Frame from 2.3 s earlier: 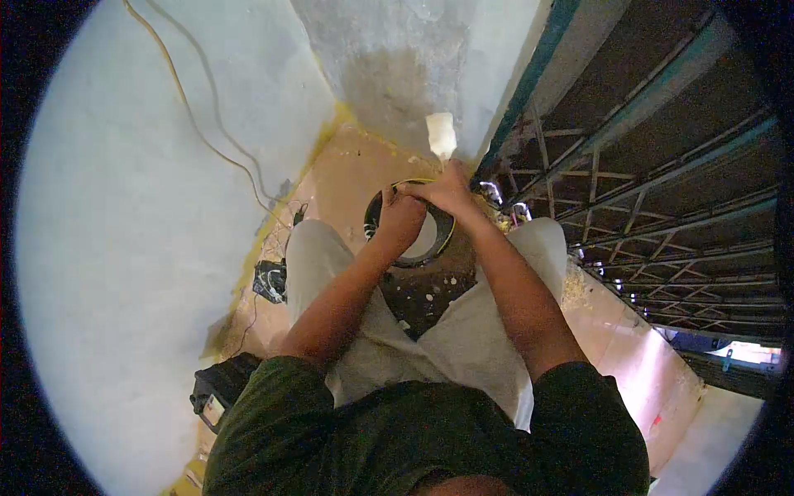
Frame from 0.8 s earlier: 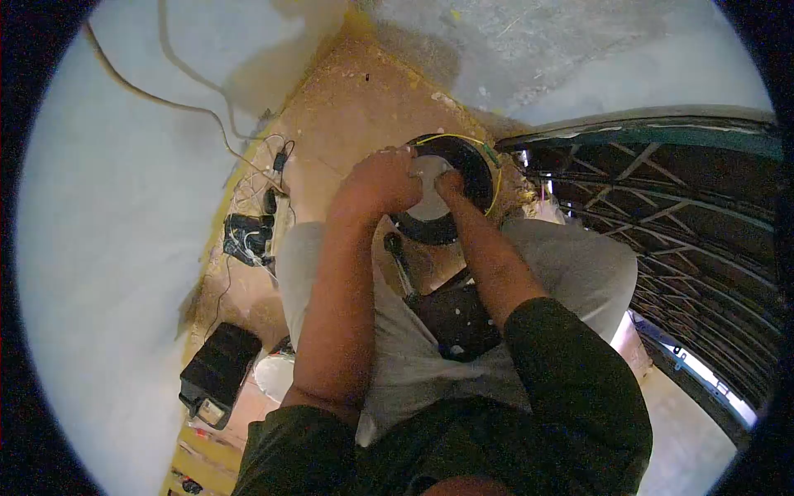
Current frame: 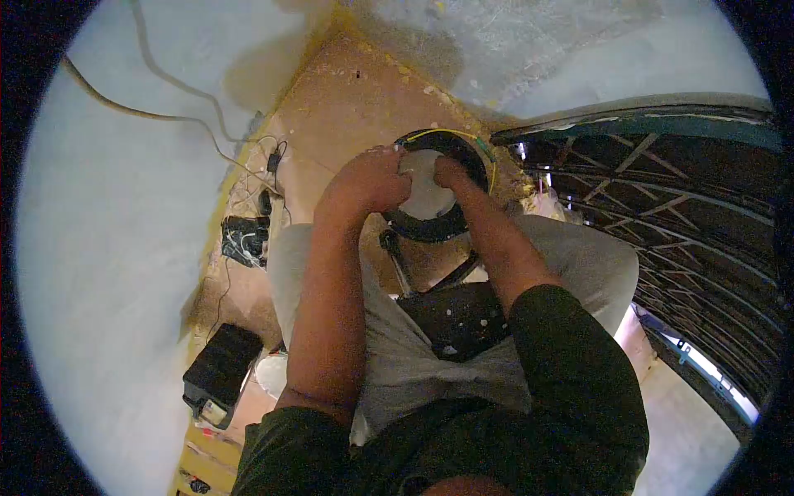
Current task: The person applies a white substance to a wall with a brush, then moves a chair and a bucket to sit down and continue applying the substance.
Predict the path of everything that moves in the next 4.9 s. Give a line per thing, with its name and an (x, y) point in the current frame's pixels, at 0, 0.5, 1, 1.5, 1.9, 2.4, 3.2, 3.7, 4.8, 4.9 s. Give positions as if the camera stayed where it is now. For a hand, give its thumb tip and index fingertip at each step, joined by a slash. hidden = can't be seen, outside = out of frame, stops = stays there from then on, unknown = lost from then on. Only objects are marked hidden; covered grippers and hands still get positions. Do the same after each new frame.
paintbrush with red-tipped wooden handle: (433, 198) (435, 205) (438, 187) (440, 169) hidden hidden hidden hidden hidden hidden
right hand: (439, 176)/(443, 168) (435, 201)/(435, 195) (418, 198)/(415, 187) (431, 171)/(430, 160) (446, 193)/(446, 181) (416, 209)/(413, 198) (428, 182)/(433, 177) (405, 177)/(404, 176) (452, 204)/(449, 196) (433, 217)/(428, 207)

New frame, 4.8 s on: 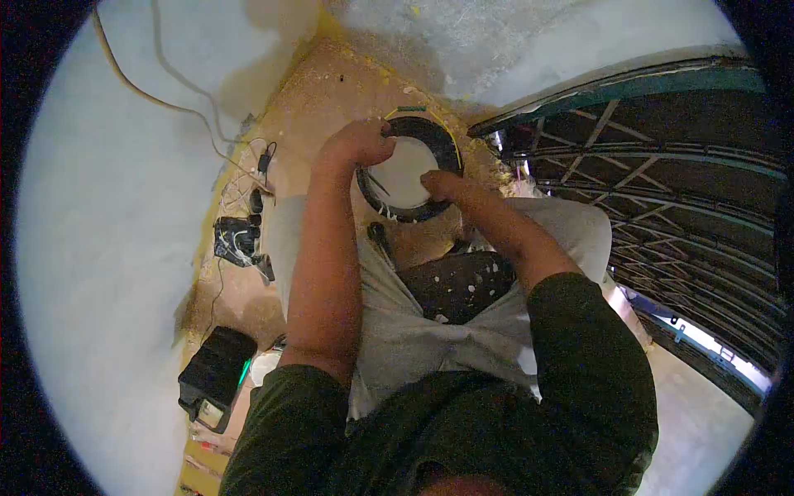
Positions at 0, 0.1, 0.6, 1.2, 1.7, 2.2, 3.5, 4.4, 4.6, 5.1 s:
paintbrush with red-tipped wooden handle: hidden hidden hidden (415, 174) (491, 89) (475, 100) (514, 107) (513, 134) (496, 111) (479, 131)
left hand: (390, 142)/(385, 133) (391, 143)/(384, 135) (394, 142)/(386, 131) (388, 133)/(380, 119) (443, 116)/(449, 116) (481, 135)/(490, 141) (506, 151)/(508, 143) (492, 162)/(484, 140) (482, 127)/(465, 103) (452, 83)/(449, 62)
right hand: (435, 193)/(431, 186) (417, 203)/(412, 194) (420, 202)/(423, 198) (431, 186)/(436, 190) (524, 108)/(495, 134) (510, 123)/(480, 146) (561, 132)/(534, 140) (510, 149)/(502, 154) (498, 126)/(490, 129) (482, 149)/(477, 146)

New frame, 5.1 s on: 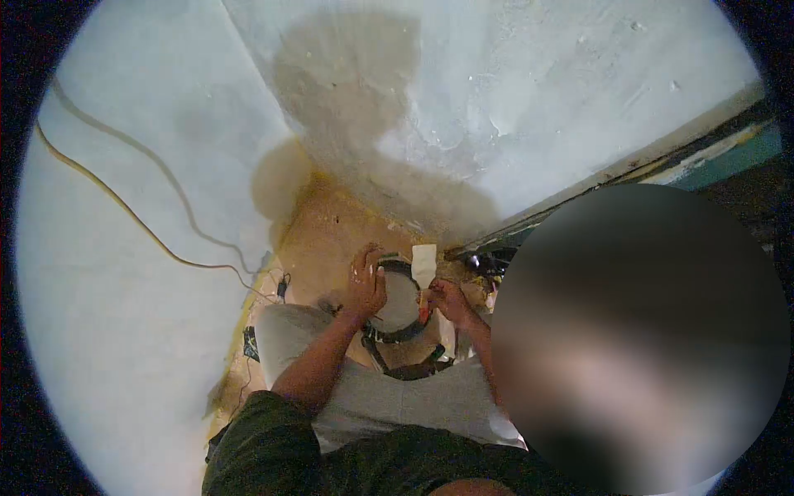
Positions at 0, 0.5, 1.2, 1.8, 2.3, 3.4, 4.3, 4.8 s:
paintbrush with red-tipped wooden handle: (424, 280) (435, 280) (526, 240) (526, 182) (537, 164) (503, 213) (438, 215) (473, 197)
left hand: (381, 269)/(380, 251) (386, 289)/(382, 275) (499, 277)/(510, 283) (509, 197)/(513, 215) (527, 197)/(507, 207) (498, 227)/(496, 234) (432, 231)/(430, 240) (461, 204)/(461, 210)
right hand: (426, 295)/(424, 292) (432, 292)/(427, 284) (546, 305)/(542, 290) (543, 314)/(532, 304) (517, 322)/(507, 312) (500, 322)/(494, 316) (495, 329)/(489, 324) (493, 334)/(486, 330)

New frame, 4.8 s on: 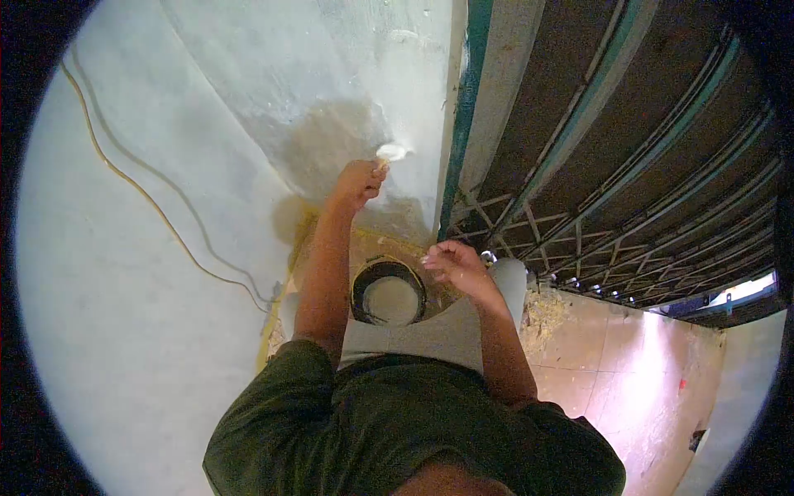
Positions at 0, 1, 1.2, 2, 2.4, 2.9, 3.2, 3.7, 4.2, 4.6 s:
paintbrush with red-tipped wooden handle: (386, 157) (421, 225) (414, 204) (417, 242) (415, 240) (397, 173) (399, 184) (387, 170) (361, 141) (368, 146)
left hand: (379, 165)/(380, 169) (421, 242)/(417, 240) (415, 219)/(413, 228) (410, 262)/(408, 261) (414, 247)/(411, 252) (395, 184)/(396, 197) (398, 199)/(401, 210) (384, 185)/(377, 190) (358, 159)/(364, 165) (367, 163)/(372, 170)
right hand: (432, 255)/(430, 258) (446, 236)/(459, 239) (445, 239)/(459, 242) (438, 232)/(449, 235) (438, 231)/(450, 234) (439, 237)/(449, 237) (439, 244)/(447, 249) (425, 264)/(433, 268) (411, 248)/(413, 253) (419, 250)/(424, 253)

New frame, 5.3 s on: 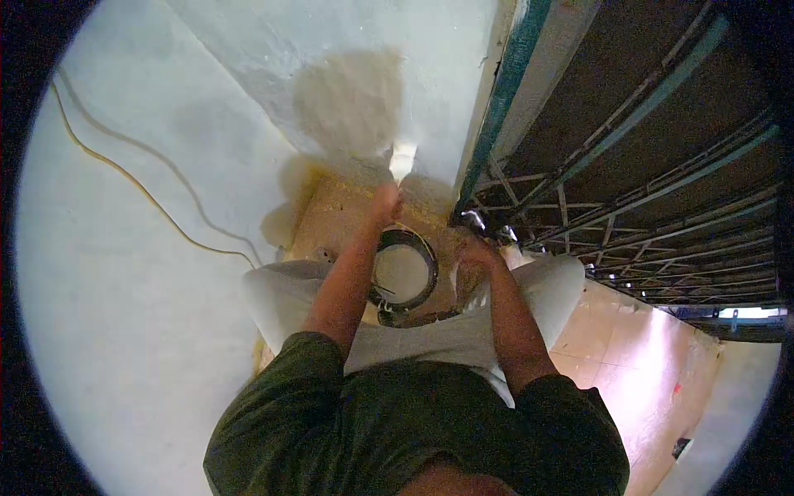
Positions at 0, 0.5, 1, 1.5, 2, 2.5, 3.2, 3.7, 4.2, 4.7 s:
paintbrush with red-tipped wooden handle: (398, 172) (375, 91) (407, 151) outside outside (439, 109) hidden (469, 106) (446, 146) (423, 75)
left hand: (400, 184)/(401, 190) (371, 110)/(376, 121) (405, 160)/(405, 166) (374, 6)/(376, 11) outside (441, 123)/(439, 137) outside (465, 122)/(470, 139) (443, 159)/(442, 169) (425, 98)/(432, 119)
right hand: (459, 251)/(456, 251) (417, 189)/(421, 186) (432, 201)/(438, 193) (433, 201)/(438, 197) (429, 210)/(436, 206) (431, 211)/(433, 209) (497, 109)/(498, 110) (484, 212)/(482, 205) (458, 234)/(459, 229) (455, 237)/(455, 232)

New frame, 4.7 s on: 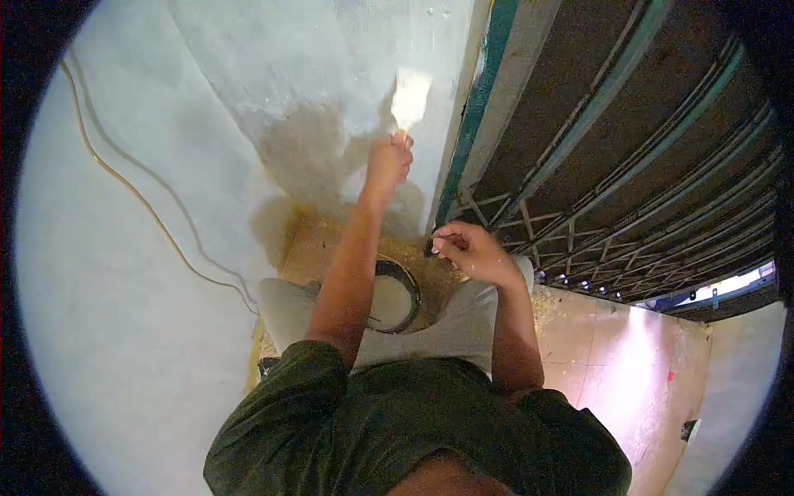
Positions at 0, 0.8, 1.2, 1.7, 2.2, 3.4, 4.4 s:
paintbrush with red-tipped wooden handle: (404, 119) (422, 206) (376, 119) (387, 195) (389, 158) (353, 103) (377, 136)
left hand: (407, 137)/(413, 154) (417, 223)/(417, 226) (380, 142)/(384, 154) (386, 201)/(389, 213) (381, 160)/(386, 166) (352, 121)/(345, 129) (372, 146)/(375, 156)
right hand: (438, 245)/(437, 242) (436, 251)/(437, 249) (422, 255)/(425, 252) (422, 259)/(424, 256) (405, 268)/(408, 262) (392, 241)/(397, 236) (402, 202)/(404, 198)

